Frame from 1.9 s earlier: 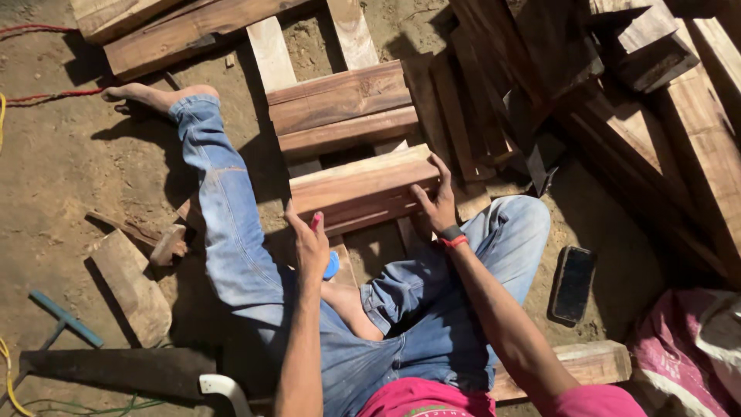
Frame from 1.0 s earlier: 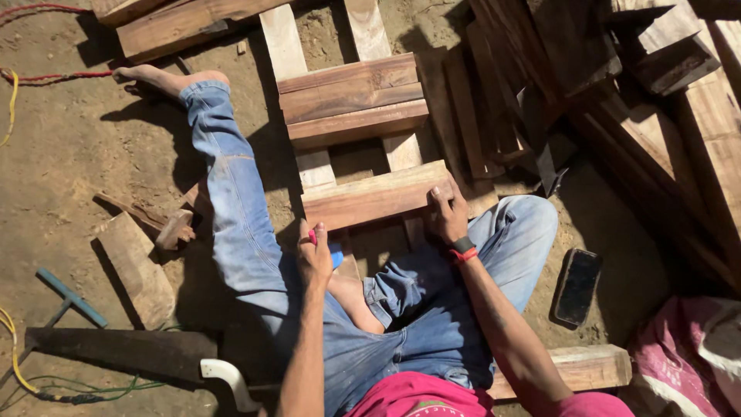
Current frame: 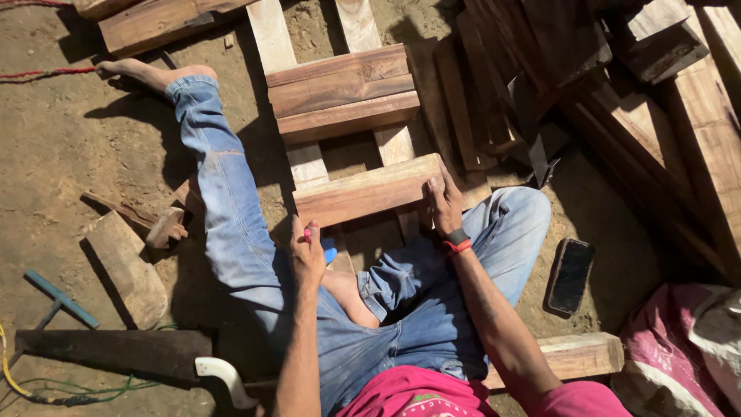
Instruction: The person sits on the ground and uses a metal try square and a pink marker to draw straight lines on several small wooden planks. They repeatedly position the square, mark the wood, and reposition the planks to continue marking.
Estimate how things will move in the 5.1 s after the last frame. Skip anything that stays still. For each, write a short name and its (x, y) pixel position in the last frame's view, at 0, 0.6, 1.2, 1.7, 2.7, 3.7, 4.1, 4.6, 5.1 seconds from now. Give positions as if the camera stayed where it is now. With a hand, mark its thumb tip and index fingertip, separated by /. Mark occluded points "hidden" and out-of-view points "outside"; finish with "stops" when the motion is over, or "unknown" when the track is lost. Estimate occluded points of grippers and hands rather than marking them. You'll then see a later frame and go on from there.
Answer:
pink marker pen: (308, 233) (309, 231) (309, 235) (311, 236) (272, 115) (306, 230) (308, 252) (313, 251) (301, 245)
brown plank with dark knot: (340, 81) (340, 81) (340, 81) (340, 81) (338, 80) (369, 172) (369, 186) stops
left hand: (315, 217)/(297, 208) (315, 215)/(295, 206) (314, 218)/(294, 209) (316, 223)/(297, 215) (280, 90)/(259, 86) (313, 213)/(281, 192) (314, 233)/(287, 212) (317, 231)/(286, 214) (306, 226)/(284, 214)
right hand: (431, 175)/(436, 150) (432, 171)/(435, 149) (432, 172)/(436, 149) (435, 175)/(438, 154) (392, 74)/(419, 65) (439, 176)/(450, 153) (443, 196)/(457, 164) (445, 193)/(459, 161) (441, 195)/(454, 172)

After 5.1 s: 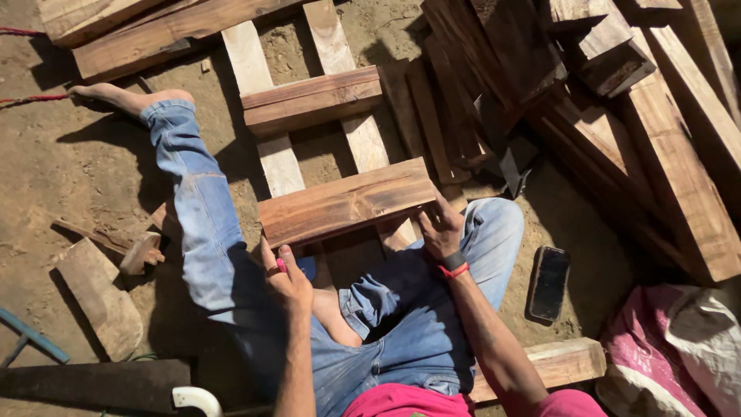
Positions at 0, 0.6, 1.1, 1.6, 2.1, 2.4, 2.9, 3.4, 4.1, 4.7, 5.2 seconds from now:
pink marker pen: (281, 265) (284, 264) (285, 262) (288, 261) (224, 259) (222, 128) (243, 104) (248, 217) (228, 296) (278, 322) (363, 287)
metal try square: (506, 156) (506, 156) (506, 156) (506, 156) (506, 156) (506, 156) (506, 156) (506, 156) (506, 156) (550, 152) (424, 174)
reddish plank with pale edge: (313, 101) (313, 101) (313, 101) (313, 101) (313, 101) (313, 101) (315, 102) (340, 150) (337, 193) stops
left hand: (285, 245)/(263, 234) (290, 249)/(257, 232) (282, 258)/(256, 232) (284, 257)/(259, 233) (233, 238)/(223, 216) (237, 121)/(234, 113) (253, 89)/(248, 89) (253, 198)/(228, 173) (241, 264)/(214, 244) (298, 293)/(301, 286) (395, 279)/(400, 276)
right hand: (419, 210)/(431, 187) (419, 217)/(432, 184) (421, 212)/(434, 186) (424, 214)/(436, 186) (449, 194)/(455, 166) (391, 95)/(392, 72) (353, 73)/(364, 76) (422, 182)/(449, 135) (489, 196)/(502, 175) (520, 171)/(537, 158) (400, 253)/(404, 235)

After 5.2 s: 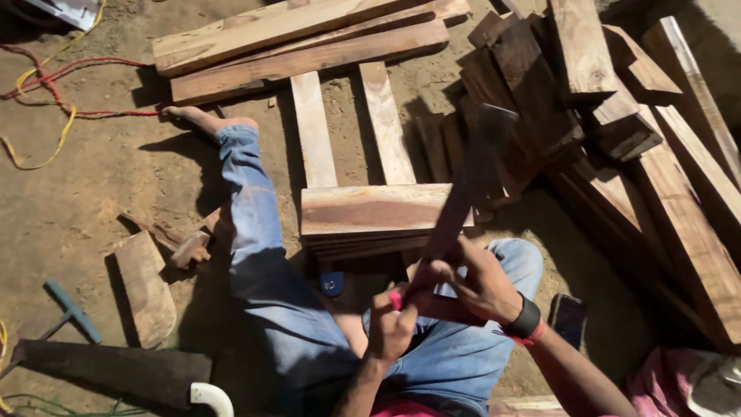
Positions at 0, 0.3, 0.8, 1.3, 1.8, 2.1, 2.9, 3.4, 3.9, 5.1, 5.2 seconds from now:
pink marker pen: (395, 300) (367, 272) (281, 248) (289, 244) (260, 230) (329, 198) (333, 201) (321, 209) (330, 276) (431, 289) (470, 279)
metal try square: (461, 203) (388, 196) (364, 181) (362, 183) (361, 183) (360, 183) (358, 182) (358, 183) (358, 183) (423, 250) (403, 239)
left hand: (426, 295)/(429, 294) (395, 265)/(397, 276) (305, 233)/(291, 218) (316, 229)/(303, 216) (250, 211)/(287, 197) (354, 179)/(345, 182) (361, 186)/(345, 178) (343, 197)/(339, 193) (351, 271)/(347, 264) (427, 363)/(425, 331) (409, 356)/(405, 327)
right hand: (433, 271)/(438, 255) (411, 296)/(411, 253) (390, 260)/(388, 229) (390, 261)/(387, 228) (390, 260)/(384, 228) (388, 260)/(382, 227) (387, 263)/(381, 230) (386, 264)/(381, 231) (387, 263)/(381, 230) (427, 277)/(427, 262) (451, 269)/(446, 258)

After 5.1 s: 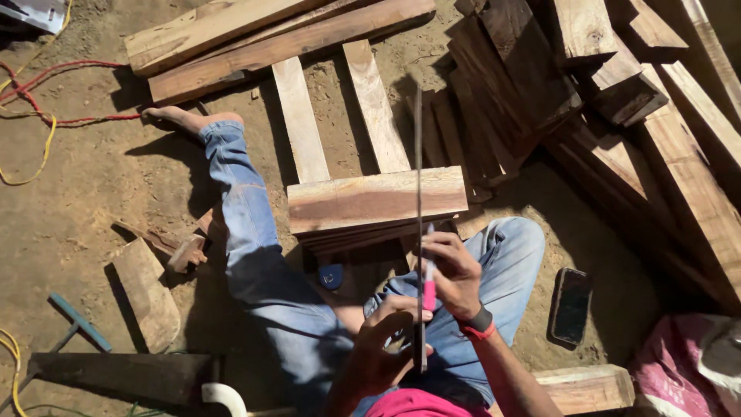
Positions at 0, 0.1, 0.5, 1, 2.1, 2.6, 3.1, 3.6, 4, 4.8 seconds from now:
pink marker pen: (430, 276) (470, 263) (485, 242) (482, 248) (492, 254) (513, 248) (458, 196) (433, 203) (440, 205) (440, 200)
metal try square: (419, 237) (397, 229) (373, 158) (383, 168) (383, 170) (383, 169) (384, 169) (384, 170) (384, 168) (364, 169)
left hand: (429, 352)/(425, 321) (411, 346)/(404, 318) (365, 257)/(366, 222) (374, 257)/(376, 224) (373, 258)/(375, 224) (372, 260)/(375, 224) (372, 256)/(374, 223) (367, 257)/(375, 223) (367, 255)/(376, 223) (358, 264)/(357, 229)
right hand: (425, 265)/(424, 249) (449, 253)/(444, 242) (469, 250)/(458, 246) (466, 254)/(455, 252) (478, 255)/(465, 251) (507, 244)/(494, 235) (441, 197)/(442, 183) (418, 200)/(413, 181) (425, 211)/(417, 198) (438, 209)/(431, 195)

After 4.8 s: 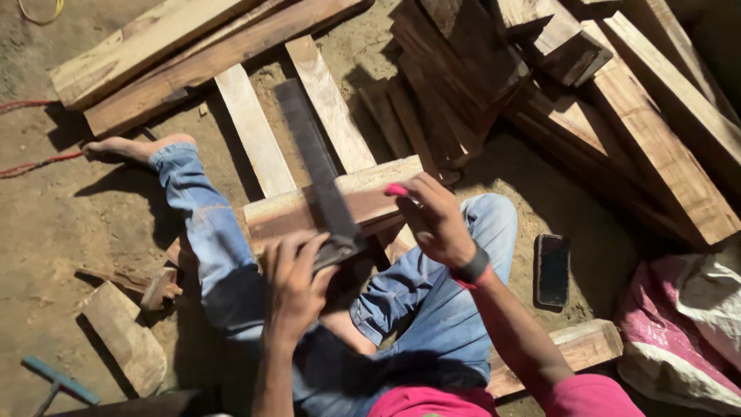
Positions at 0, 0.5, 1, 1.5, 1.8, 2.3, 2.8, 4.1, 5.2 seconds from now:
pink marker pen: (402, 193) (237, 224) (421, 114) (458, 164) (461, 189) (461, 192) (464, 190) (434, 198) (454, 204)
metal try square: (321, 174) (197, 298) (193, 299) (329, 157) (362, 160) (365, 160) stops
reddish plank with pale edge: (335, 202) (343, 198) (334, 182) (346, 200) (340, 204) (337, 206) (336, 204) (351, 197) (351, 197)
left hand: (332, 271)/(324, 237) (272, 324)/(231, 321) (263, 318)/(234, 313) (344, 259)/(342, 227) (367, 250)/(366, 216) stops
right hand: (401, 203)/(392, 190) (260, 211)/(221, 191) (412, 173)/(395, 95) (445, 185)/(436, 150) (446, 199)/(434, 183) (447, 201)/(436, 188) (447, 201)/(437, 190) (413, 200)/(404, 190) (436, 227)/(432, 200)

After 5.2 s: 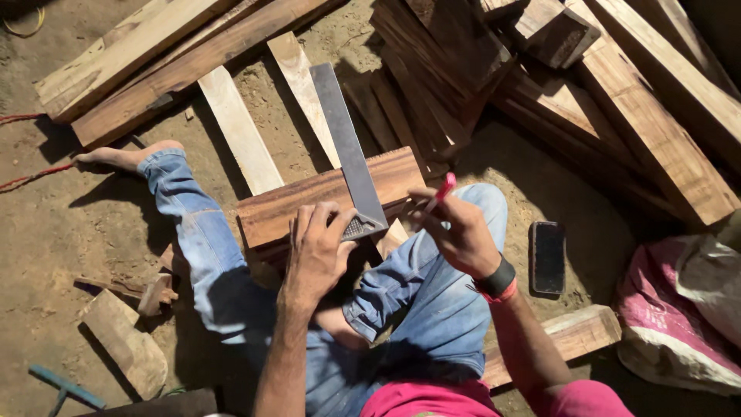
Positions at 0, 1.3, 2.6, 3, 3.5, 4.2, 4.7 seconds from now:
pink marker pen: (437, 198) (211, 312) (242, 313) (248, 304) (265, 206) (283, 191) (282, 227)
metal try square: (351, 156) (368, 165) (318, 166) (314, 167) stops
left hand: (352, 246)/(353, 211) (218, 311)/(238, 291) (246, 310)/(263, 296) (262, 300)/(276, 294) (282, 190)/(276, 183) (299, 183)/(292, 179) (303, 217)/(296, 208)
right hand: (419, 221)/(414, 195) (381, 269)/(387, 219) (367, 239)/(352, 206) (368, 235)/(348, 207) stops

